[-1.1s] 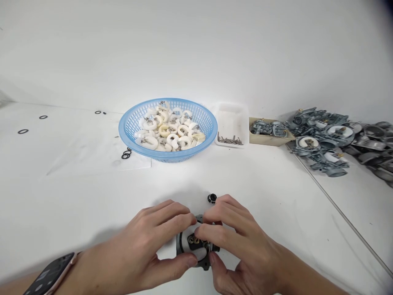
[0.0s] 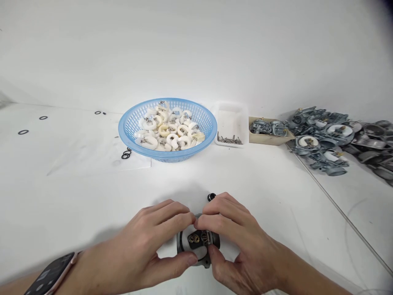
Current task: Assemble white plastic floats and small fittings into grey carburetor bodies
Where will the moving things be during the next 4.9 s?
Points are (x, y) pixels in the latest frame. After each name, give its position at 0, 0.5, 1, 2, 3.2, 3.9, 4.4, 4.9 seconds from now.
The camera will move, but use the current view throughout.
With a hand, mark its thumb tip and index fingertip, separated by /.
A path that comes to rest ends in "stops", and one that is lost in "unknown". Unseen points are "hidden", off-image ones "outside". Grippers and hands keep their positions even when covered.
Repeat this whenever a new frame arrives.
left hand: (196, 246)/(202, 231) (193, 247)/(198, 234) (192, 247)/(196, 235) (193, 254)/(195, 236) (192, 252)/(192, 243) (192, 251)/(196, 243) (193, 252)/(198, 241) (189, 249)/(201, 239)
right hand: (218, 241)/(198, 233) (220, 247)/(197, 238) (220, 244)/(197, 238) (218, 240)/(199, 235) (221, 252)/(197, 242) (220, 246)/(198, 241) stops

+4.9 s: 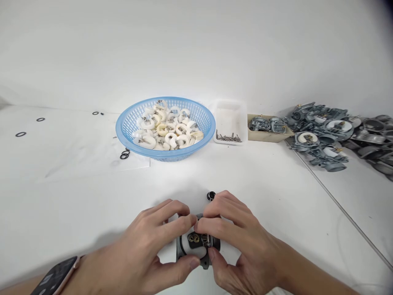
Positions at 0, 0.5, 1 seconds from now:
left hand: (188, 247)/(200, 237) (190, 248)/(193, 242) (192, 249)/(192, 241)

